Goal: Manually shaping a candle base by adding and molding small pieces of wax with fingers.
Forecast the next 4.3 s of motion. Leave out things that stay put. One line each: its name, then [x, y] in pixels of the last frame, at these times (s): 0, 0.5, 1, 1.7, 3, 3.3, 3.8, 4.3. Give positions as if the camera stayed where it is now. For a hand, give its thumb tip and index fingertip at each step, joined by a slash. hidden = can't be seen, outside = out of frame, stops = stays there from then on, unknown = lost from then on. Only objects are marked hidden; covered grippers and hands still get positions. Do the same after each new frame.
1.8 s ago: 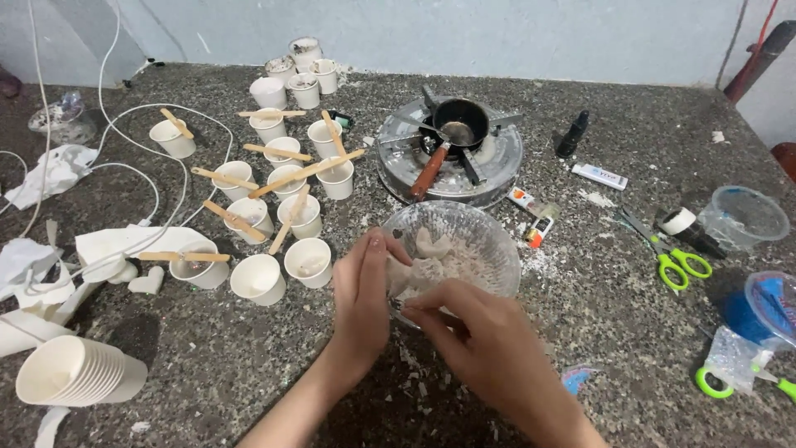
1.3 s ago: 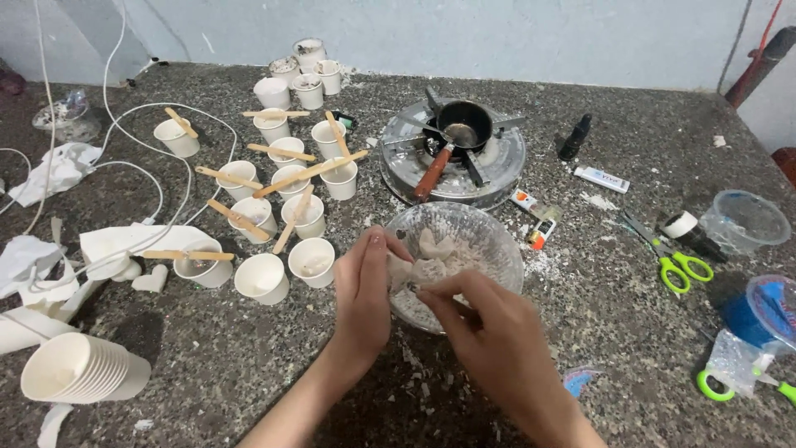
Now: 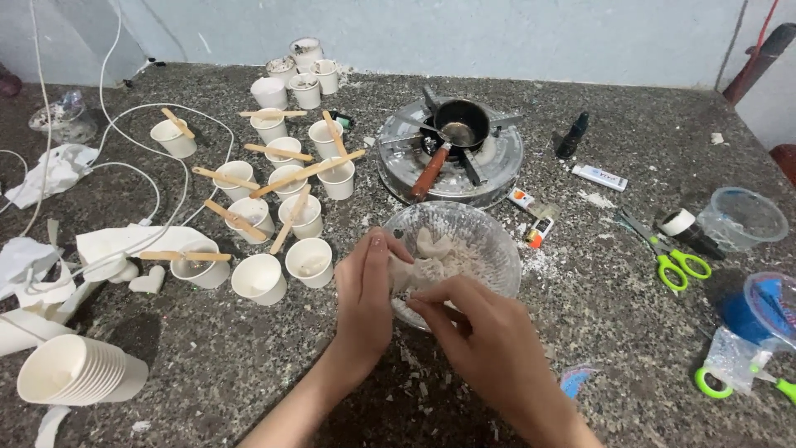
small whitish wax candle piece: [399, 275] [395, 273] [400, 273] [399, 270] [417, 246] [432, 252] [433, 259] [439, 260]
small metal blade: [403, 297] [413, 290] [405, 296] [405, 297] hidden [458, 249] [451, 260] [456, 255]
left hand: [379, 238]/[406, 267] [375, 237]/[403, 258] [378, 239]/[407, 263] [372, 236]/[405, 257] [434, 251]/[428, 238] [443, 265]/[437, 236] [445, 270]/[436, 249] [448, 272]/[435, 258]
right hand: [418, 311]/[418, 305] [422, 304]/[424, 301] [416, 310]/[421, 306] [419, 307]/[421, 303] [482, 253]/[484, 249] [467, 261]/[463, 253] [458, 272]/[450, 271] [466, 264]/[453, 248]

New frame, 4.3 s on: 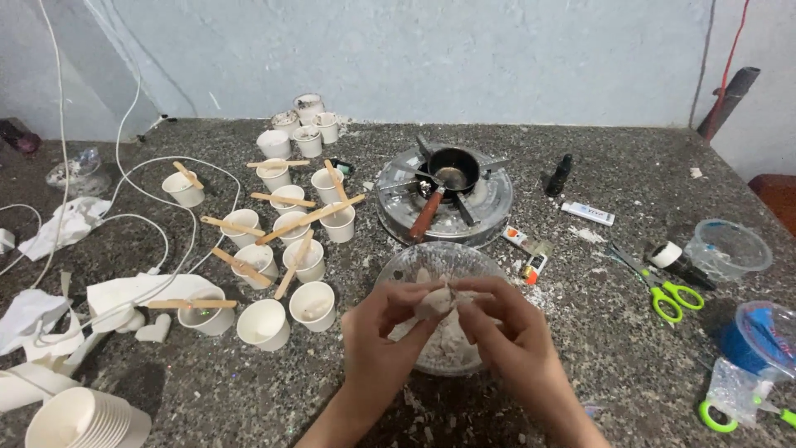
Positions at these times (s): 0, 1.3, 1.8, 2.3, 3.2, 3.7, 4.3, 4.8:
small whitish wax candle piece: [435, 302] [433, 280] [427, 276] [425, 278] [426, 279] [431, 284] [422, 277] [425, 279]
left hand: [445, 314]/[431, 301] [440, 306]/[431, 270] [432, 301]/[421, 257] [430, 306]/[417, 258] [431, 305]/[418, 264] [436, 311]/[427, 265] [428, 305]/[415, 260] [430, 307]/[419, 264]

